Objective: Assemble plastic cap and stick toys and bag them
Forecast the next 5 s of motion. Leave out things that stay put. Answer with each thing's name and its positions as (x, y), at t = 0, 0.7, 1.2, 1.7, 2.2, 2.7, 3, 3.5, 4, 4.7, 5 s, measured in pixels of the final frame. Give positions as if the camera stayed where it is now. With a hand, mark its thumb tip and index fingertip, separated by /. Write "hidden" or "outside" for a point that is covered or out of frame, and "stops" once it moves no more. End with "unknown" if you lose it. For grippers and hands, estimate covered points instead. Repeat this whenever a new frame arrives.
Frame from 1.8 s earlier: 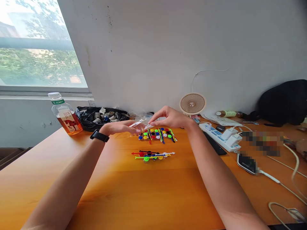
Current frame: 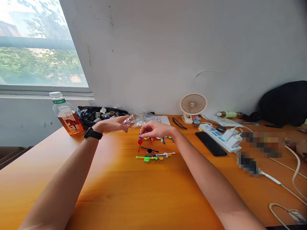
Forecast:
clear zip bag: (125, 125) (130, 125) (133, 127) (123, 131) (125, 128) (128, 128) (131, 127) (124, 131) (125, 127) (132, 129) (132, 127)
red cap-and-stick toy: (140, 142) (146, 116) (134, 133) (119, 135) (124, 133) (128, 133) (129, 134) (122, 135) (124, 135) (132, 137) (131, 136)
black cap-and-stick toy: (150, 151) (150, 151) (150, 151) (149, 150) (150, 113) (142, 122) (135, 132) hidden hidden hidden hidden
green cap-and-stick toy: (146, 159) (146, 159) (146, 159) (146, 159) (146, 159) (146, 159) (146, 159) (147, 159) (145, 114) (134, 130) (136, 131)
left hand: (127, 131)/(136, 123) (138, 129)/(143, 122) (136, 131)/(143, 129) (133, 133)/(134, 132) (132, 130)/(140, 129) (135, 129)/(141, 129) (137, 130)/(144, 128) (132, 133)/(134, 131) (131, 128)/(138, 129) (138, 126)/(143, 132) (134, 126)/(143, 125)
right hand: (141, 139)/(142, 139) (150, 113)/(148, 113) (148, 120)/(145, 120) (146, 150)/(141, 148) (156, 107)/(158, 106) (145, 116)/(147, 116) (144, 122)/(145, 123) (145, 162)/(139, 158) (154, 109)/(152, 108) (139, 117)/(138, 120) (140, 126)/(141, 127)

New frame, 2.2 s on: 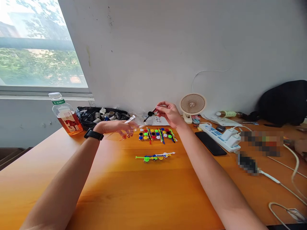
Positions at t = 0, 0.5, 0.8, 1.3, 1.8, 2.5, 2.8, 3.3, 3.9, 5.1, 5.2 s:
clear zip bag: (125, 128) (128, 128) (131, 127) (125, 131) (125, 127) (132, 129) stops
red cap-and-stick toy: (124, 134) (128, 134) (129, 134) (122, 135) (124, 135) (132, 137) (131, 136) (130, 135) hidden hidden hidden
black cap-and-stick toy: (150, 114) (142, 122) (135, 132) hidden hidden hidden hidden hidden hidden hidden hidden
green cap-and-stick toy: (146, 159) (146, 159) (146, 159) (147, 159) (145, 114) (134, 130) (136, 131) (135, 130) (133, 132) (138, 130) (137, 131)
blue cap-and-stick toy: (155, 158) (155, 158) (155, 158) (155, 158) (155, 158) (155, 158) (155, 158) (155, 158) (155, 154) (132, 127) (131, 131)
left hand: (133, 131)/(140, 129) (135, 129)/(141, 129) (137, 130)/(144, 128) (132, 133)/(134, 132) (131, 129)/(138, 129) (138, 126)/(143, 132) (134, 126)/(143, 125) (134, 126)/(143, 125) (131, 124)/(141, 125) (135, 121)/(144, 123) (135, 121)/(144, 122)
right hand: (156, 107)/(158, 106) (145, 116)/(147, 116) (144, 122)/(145, 123) (145, 163)/(139, 159) (153, 109)/(152, 108) (139, 118)/(138, 121) (140, 126)/(141, 127) (146, 125)/(152, 123) (149, 158)/(146, 151) (138, 117)/(137, 118) (139, 115)/(138, 122)

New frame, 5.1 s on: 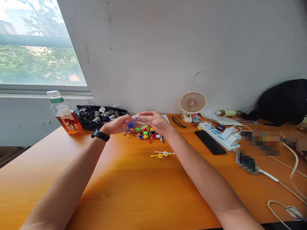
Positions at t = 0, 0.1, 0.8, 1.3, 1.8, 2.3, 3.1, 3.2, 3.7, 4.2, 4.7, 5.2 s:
clear zip bag: (133, 127) (133, 126) (132, 126) (132, 126) (132, 126) (132, 126) (132, 125) (131, 125) (131, 134) (131, 141) (134, 143) (137, 140)
white cap-and-stick toy: (165, 153) (165, 153) (165, 151) (151, 108) (135, 121) (134, 120) (124, 128) (123, 128) (127, 139) hidden hidden hidden
yellow cap-and-stick toy: (160, 156) (160, 156) (160, 156) (160, 156) (160, 156) (160, 156) (160, 156) (160, 156) (161, 156) (151, 126) (144, 127) (141, 131)
right hand: (137, 116)/(137, 117) (138, 113)/(137, 121) (157, 152)/(156, 149) (160, 105)/(160, 103) (140, 116)/(139, 115) (142, 115)/(141, 113) (146, 112)/(147, 115) (149, 128)/(151, 128) (157, 164)/(150, 158) (156, 119)/(153, 117) (144, 122)/(145, 121) (143, 128)/(143, 127)

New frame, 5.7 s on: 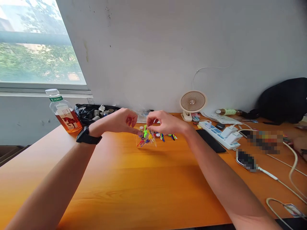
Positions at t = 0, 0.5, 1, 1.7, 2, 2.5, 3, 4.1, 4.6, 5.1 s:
clear zip bag: (146, 136) (151, 141) (150, 158) (155, 161) (154, 167) (151, 173) (152, 179) (152, 168) (153, 166) (151, 167)
red cap-and-stick toy: (141, 143) (145, 150) (146, 158) (148, 167) (147, 175) (142, 180) (143, 189) (144, 176) (146, 173) (143, 174)
black cap-and-stick toy: hidden hidden hidden hidden (147, 165) (142, 169) (144, 175) (144, 167) (145, 164) (143, 165)
green cap-and-stick toy: (146, 134) (149, 136) (150, 147) (151, 160) (151, 167) (147, 173) (148, 180) (148, 169) (150, 166) (147, 167)
blue cap-and-stick toy: hidden (151, 148) (148, 163) (155, 166) (154, 174) (149, 181) (151, 189) (151, 177) (152, 173) (150, 176)
white cap-and-stick toy: hidden (157, 150) (156, 164) (162, 163) (162, 172) (158, 178) (161, 187) (160, 174) (161, 170) (158, 172)
yellow cap-and-stick toy: (151, 137) (151, 145) (152, 154) (157, 157) (158, 167) (154, 172) (156, 180) (155, 168) (157, 165) (154, 166)
left hand: (141, 134)/(130, 127) (141, 138)/(141, 118) (153, 152)/(151, 156) (153, 154)/(152, 149) (152, 151)/(152, 152) (147, 144)/(145, 152) (152, 151)/(150, 152) (146, 148)/(147, 141) (145, 147)/(145, 149) (146, 150)/(146, 147)
right hand: (152, 127)/(151, 129) (157, 133)/(158, 134) (154, 157)/(153, 147) (156, 151)/(161, 152) (157, 151)/(158, 150) (157, 149)/(157, 146) (154, 149)/(153, 152) (159, 148)/(158, 143) (163, 146)/(160, 146) (158, 147)/(157, 146)

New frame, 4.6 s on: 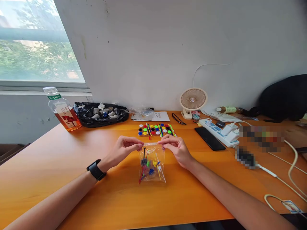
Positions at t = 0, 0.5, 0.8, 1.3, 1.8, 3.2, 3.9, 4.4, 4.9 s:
clear zip bag: (152, 164) (149, 165) (151, 168) (149, 161) (155, 172) (101, 132) stops
red cap-and-stick toy: (145, 171) (142, 172) (143, 175) (142, 165) (147, 179) hidden hidden hidden hidden
black cap-and-stick toy: (144, 162) (142, 163) (143, 164) (142, 157) (147, 168) hidden hidden hidden hidden
green cap-and-stick toy: (148, 164) (146, 165) (148, 167) (146, 160) (151, 170) hidden hidden hidden hidden
blue cap-and-stick toy: (151, 171) (148, 173) (151, 176) (149, 167) (155, 179) hidden hidden hidden hidden
white cap-and-stick toy: (159, 168) (157, 170) (158, 173) (157, 164) (163, 176) hidden hidden hidden hidden
yellow cap-and-stick toy: (155, 163) (153, 164) (154, 166) (153, 159) (158, 170) hidden hidden hidden hidden
left hand: (144, 145)/(144, 147) (145, 148)/(145, 146) (146, 150)/(146, 148) (143, 144)/(144, 143) (151, 153)/(153, 147) (103, 140)/(103, 140) (145, 135)/(147, 134) (146, 158)/(151, 153) (148, 154)/(152, 150)
right hand: (162, 144)/(159, 144) (157, 145)/(156, 144) (155, 147)/(155, 149) (161, 144)/(157, 144) (152, 152)/(153, 155) (154, 151)/(151, 142) (151, 149)/(150, 137) (150, 148)/(150, 135) (155, 146)/(151, 131)

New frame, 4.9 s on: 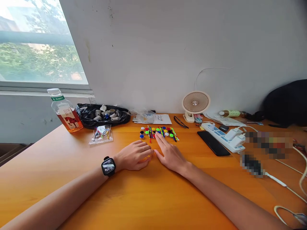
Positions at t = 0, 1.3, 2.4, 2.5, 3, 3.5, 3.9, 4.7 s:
yellow plastic cap: hidden (154, 156) (155, 156) (154, 157) (154, 156) (146, 158) hidden hidden
yellow plastic stick: (151, 132) (155, 152) (155, 153) (157, 155) (158, 155) (147, 159) (131, 148) (120, 145)
left hand: (151, 158)/(155, 154) (149, 157)/(155, 156) (151, 162)/(153, 160) (153, 163)/(155, 156) (149, 150)/(152, 142) (151, 159)/(142, 161) (128, 142)/(133, 141) (148, 157)/(153, 150)
right hand: (157, 150)/(154, 134) (155, 154)/(155, 151) (156, 155)/(156, 153) (156, 150)/(157, 149) (162, 136)/(162, 145) (158, 148)/(152, 145) (155, 154)/(149, 145) (153, 153)/(149, 141)

